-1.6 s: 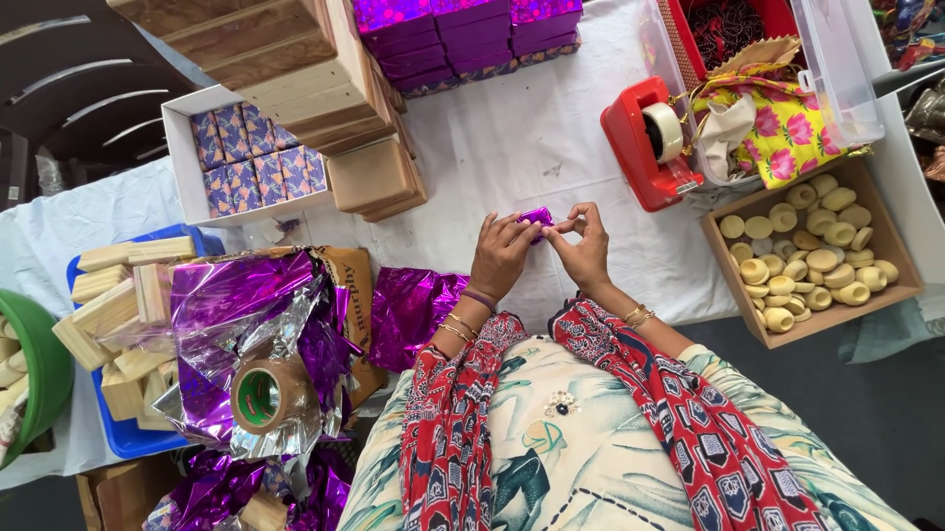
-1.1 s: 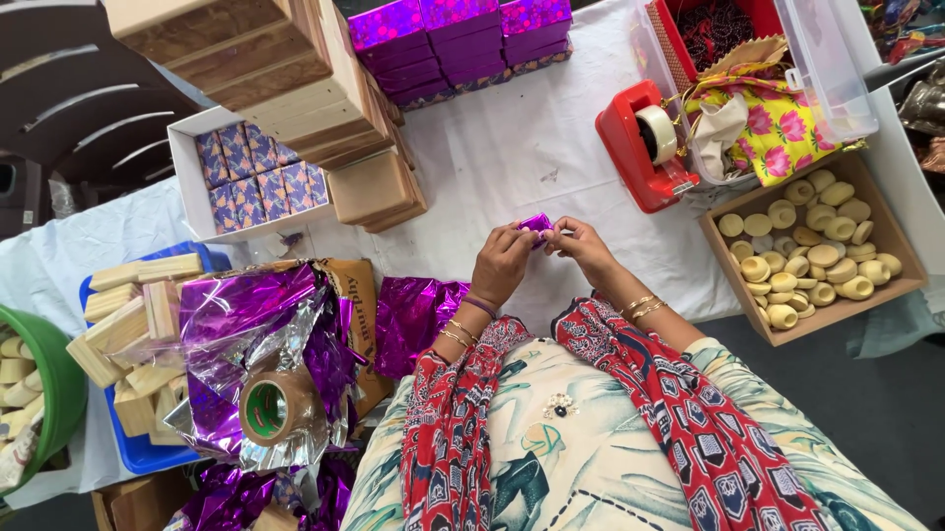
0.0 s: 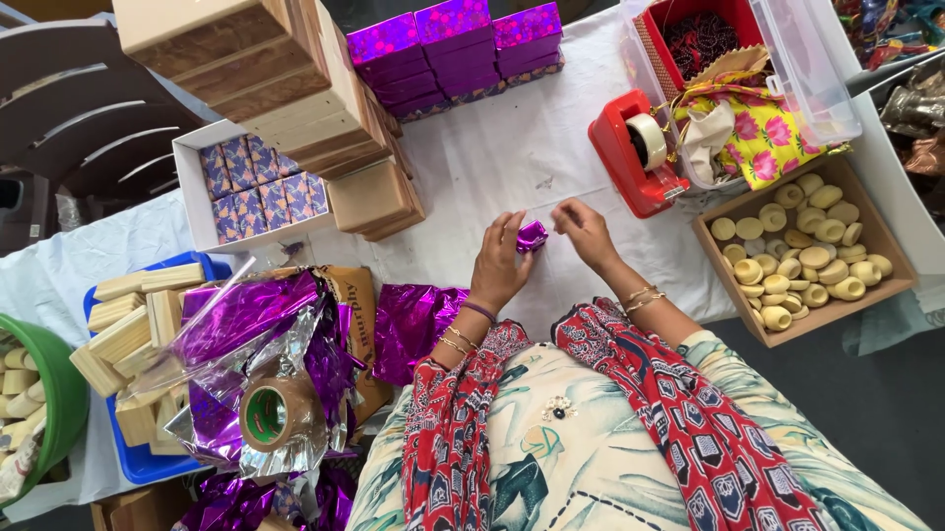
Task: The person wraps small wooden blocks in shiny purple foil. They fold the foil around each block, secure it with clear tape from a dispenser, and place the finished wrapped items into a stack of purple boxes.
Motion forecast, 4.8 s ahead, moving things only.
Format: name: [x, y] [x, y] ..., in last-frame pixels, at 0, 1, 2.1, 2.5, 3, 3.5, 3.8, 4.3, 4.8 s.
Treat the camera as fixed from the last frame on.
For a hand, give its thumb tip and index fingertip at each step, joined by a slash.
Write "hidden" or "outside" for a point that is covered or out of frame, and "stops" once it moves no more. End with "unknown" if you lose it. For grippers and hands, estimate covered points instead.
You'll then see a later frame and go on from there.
small block wrapped in purple foil: [530, 236] [525, 250] [543, 241] [538, 249] [539, 247] [544, 244] stops
left hand: [529, 252]/[522, 212] [519, 254]/[505, 219] [535, 263]/[496, 201] [542, 257]/[534, 235] [524, 255]/[519, 247] [550, 256]/[538, 235] [549, 249]/[544, 240] [530, 246]/[528, 224] [537, 244]/[536, 241]
right hand: [548, 215]/[553, 218] [529, 265]/[530, 234] [544, 259]/[542, 234] [540, 265]/[539, 234] [544, 261]/[547, 231] [551, 262]/[551, 231] [554, 255]/[552, 234] [558, 238]/[555, 230] [558, 241]/[555, 232]

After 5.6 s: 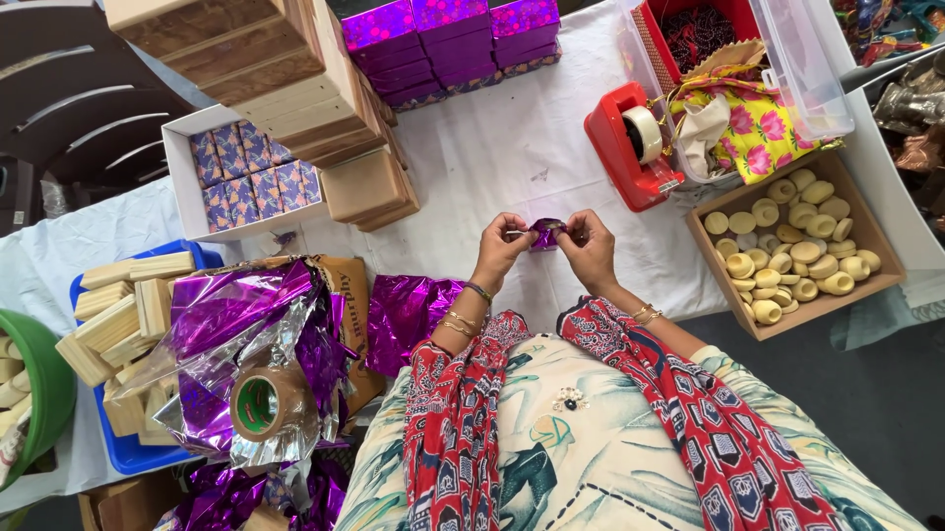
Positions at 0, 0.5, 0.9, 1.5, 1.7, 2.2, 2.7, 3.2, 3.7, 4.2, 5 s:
left hand: [535, 233]/[525, 226] [534, 232]/[532, 227] [533, 231]/[536, 225] [533, 242]/[534, 232] [535, 245]/[536, 234] stops
right hand: [555, 232]/[566, 229] [554, 230]/[555, 217] [556, 230]/[549, 223] [553, 243]/[546, 233] [555, 238]/[548, 232] [618, 205]/[617, 206] [671, 170]/[676, 169] [679, 186]/[712, 164] [672, 188]/[697, 177] [671, 195]/[684, 190] [561, 232]/[575, 207]

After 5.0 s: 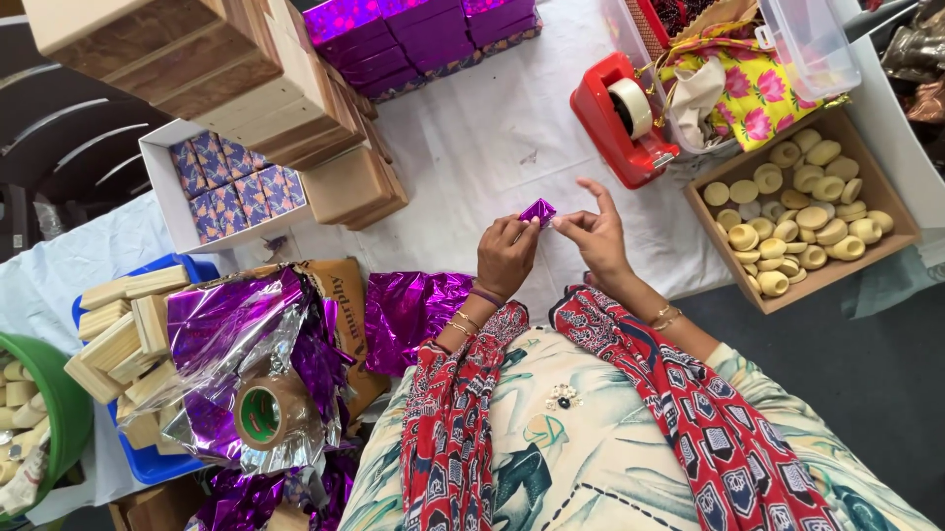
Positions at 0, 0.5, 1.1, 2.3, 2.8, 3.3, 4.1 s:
small block wrapped in purple foil: [537, 214] [536, 215] [539, 217] [533, 220] [522, 233] [531, 239] [517, 206]
left hand: [535, 233]/[537, 218] [535, 235]/[537, 220] [532, 238]/[541, 219] [537, 247]/[517, 218] [485, 254]/[479, 245] [525, 267]/[485, 209] [530, 215]/[503, 191]
right hand: [558, 218]/[571, 191] [550, 218]/[579, 203] [557, 220]/[571, 220] [541, 232]/[532, 206] [544, 256]/[527, 207] [554, 253]/[537, 226] [677, 147]/[688, 133]

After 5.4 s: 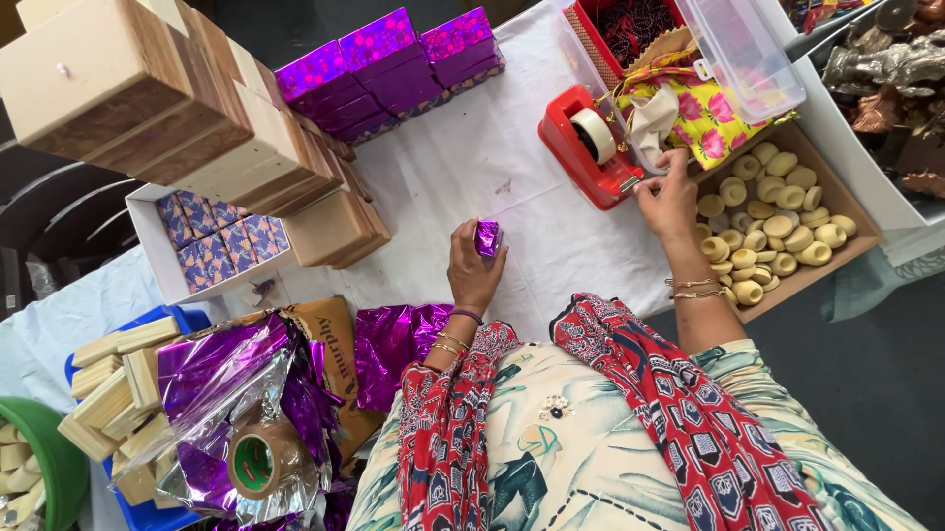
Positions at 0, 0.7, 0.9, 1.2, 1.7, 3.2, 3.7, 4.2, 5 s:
small block wrapped in purple foil: [487, 237] [481, 237] [476, 237] [480, 237] [478, 241] [484, 243] [479, 239] [493, 251] [488, 259]
left hand: [506, 247]/[474, 218] [504, 246]/[466, 223] [502, 243]/[461, 223] [501, 246]/[469, 220] [498, 246]/[468, 222] [500, 251]/[470, 225] [498, 247]/[470, 220] [493, 279]/[476, 228] [447, 267]/[445, 263]
right hand: [639, 184]/[664, 162] [634, 182]/[660, 178] [625, 201]/[638, 195] [571, 225]/[577, 219] [500, 238]/[499, 227] [501, 240]/[510, 228] [525, 261]/[497, 235] [507, 279]/[487, 231] [498, 283]/[492, 236]

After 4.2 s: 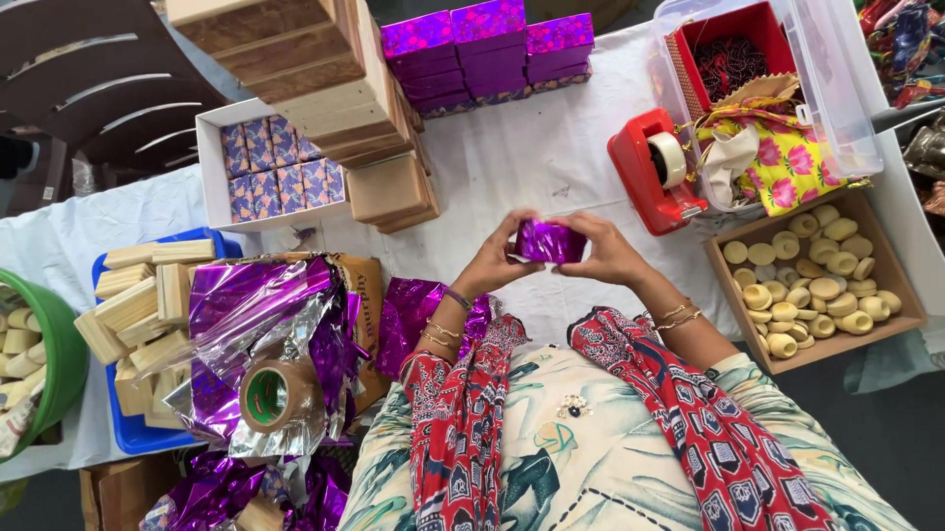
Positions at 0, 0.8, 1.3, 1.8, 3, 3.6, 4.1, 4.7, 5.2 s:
small block wrapped in purple foil: [549, 242] [551, 242] [549, 239] [569, 222] [579, 13] [568, 14] [555, 18] stops
tiny purple foil scrap: hidden hidden hidden hidden hidden hidden hidden [612, 170] [622, 226]
left hand: [544, 269]/[538, 216] [510, 244]/[508, 240] [520, 259]/[523, 243] [540, 223]/[540, 221] [500, 238]/[502, 231] [508, 244]/[513, 241] [524, 245]/[522, 239] [604, 175]/[597, 150] [615, 227]/[617, 218]
right hand: [556, 273]/[547, 222] [552, 272]/[558, 224] [552, 267]/[553, 216] [575, 248]/[574, 197] [608, 9]/outside [576, 31]/outside outside [633, 146]/[629, 102] [656, 209]/[650, 158]

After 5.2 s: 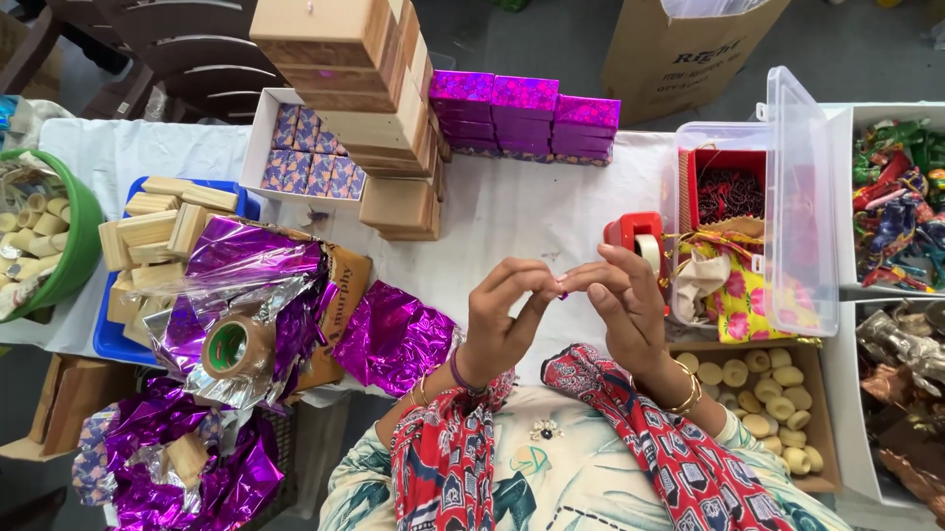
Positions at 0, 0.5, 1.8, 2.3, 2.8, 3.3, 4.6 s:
plain wooden box: [320, 27] [320, 27] [423, 73] [473, 236] [390, 182] stops
tiny purple foil scrap: [561, 292] [473, 317] hidden hidden hidden [402, 310] [461, 280]
left hand: [555, 291]/[557, 284] [466, 313]/[466, 312] [329, 362]/[329, 372] [383, 321]/[390, 315] [355, 349]/[358, 348] [408, 316]/[386, 281] [143, 269]/[87, 261]
right hand: [596, 288]/[603, 245] [498, 314]/[510, 269] [357, 160]/[367, 89] [445, 269]/[456, 223] [358, 226]/[351, 199] [406, 330]/[396, 313] [467, 281]/[471, 266]

